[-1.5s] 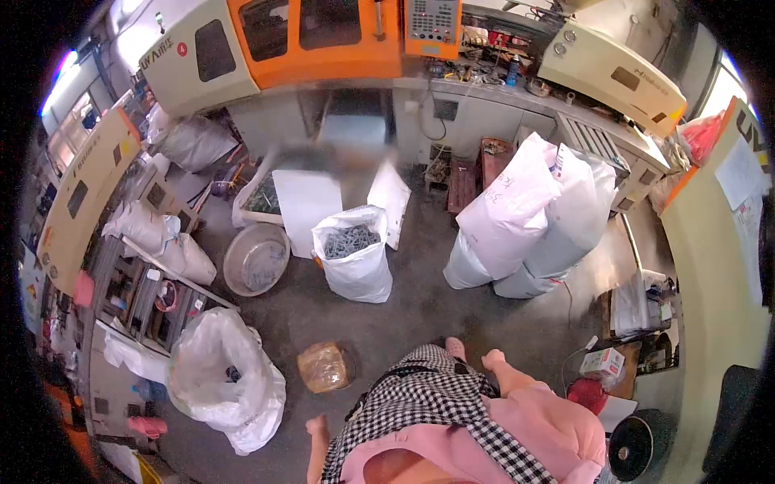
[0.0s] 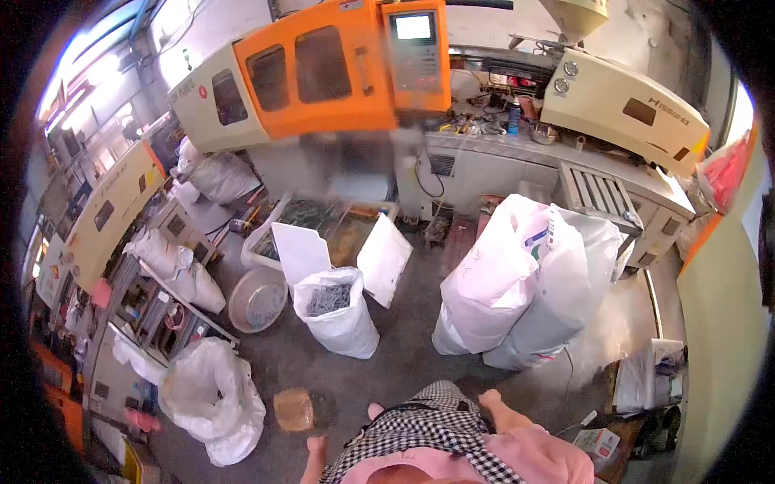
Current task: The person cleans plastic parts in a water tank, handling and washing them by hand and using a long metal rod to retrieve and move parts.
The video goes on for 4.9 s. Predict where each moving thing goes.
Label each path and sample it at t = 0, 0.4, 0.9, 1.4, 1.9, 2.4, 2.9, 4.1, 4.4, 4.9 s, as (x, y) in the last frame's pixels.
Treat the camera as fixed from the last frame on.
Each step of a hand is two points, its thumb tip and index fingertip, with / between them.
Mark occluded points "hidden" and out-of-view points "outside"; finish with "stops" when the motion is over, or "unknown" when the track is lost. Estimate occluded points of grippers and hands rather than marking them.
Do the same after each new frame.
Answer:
left hand: (324, 440)/(322, 441) (330, 463)/(327, 463) (332, 444)/(331, 445) (333, 445)/(330, 449) (338, 458)/(333, 462) (335, 455)/(332, 459) (337, 453)/(335, 459) (334, 452)/(334, 455) stops

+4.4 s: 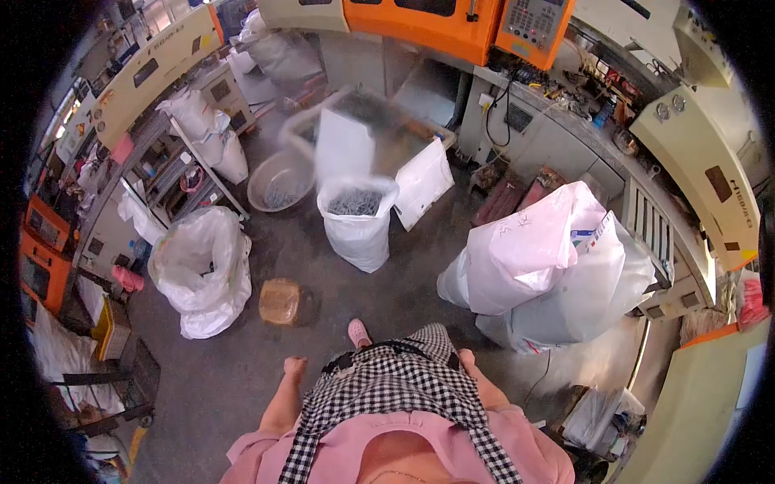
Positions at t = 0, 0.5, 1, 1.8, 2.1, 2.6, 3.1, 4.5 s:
gray plastic pipe fitting with curved stem: hidden hidden hidden hidden (394, 154) (394, 154) (393, 157) (381, 101)
left hand: (305, 361)/(303, 363) (310, 361)/(307, 362) (316, 332)/(312, 335) (361, 180)/(358, 183) (378, 171)/(376, 174) (399, 156)/(398, 159) (396, 167)/(396, 170) (389, 117)/(388, 114)
right hand: (458, 353)/(458, 357) (463, 357)/(462, 359) (466, 341)/(469, 344) (443, 184)/(446, 186) (427, 149)/(430, 149) (400, 152)/(404, 150) (393, 160)/(389, 159) (390, 98)/(386, 88)

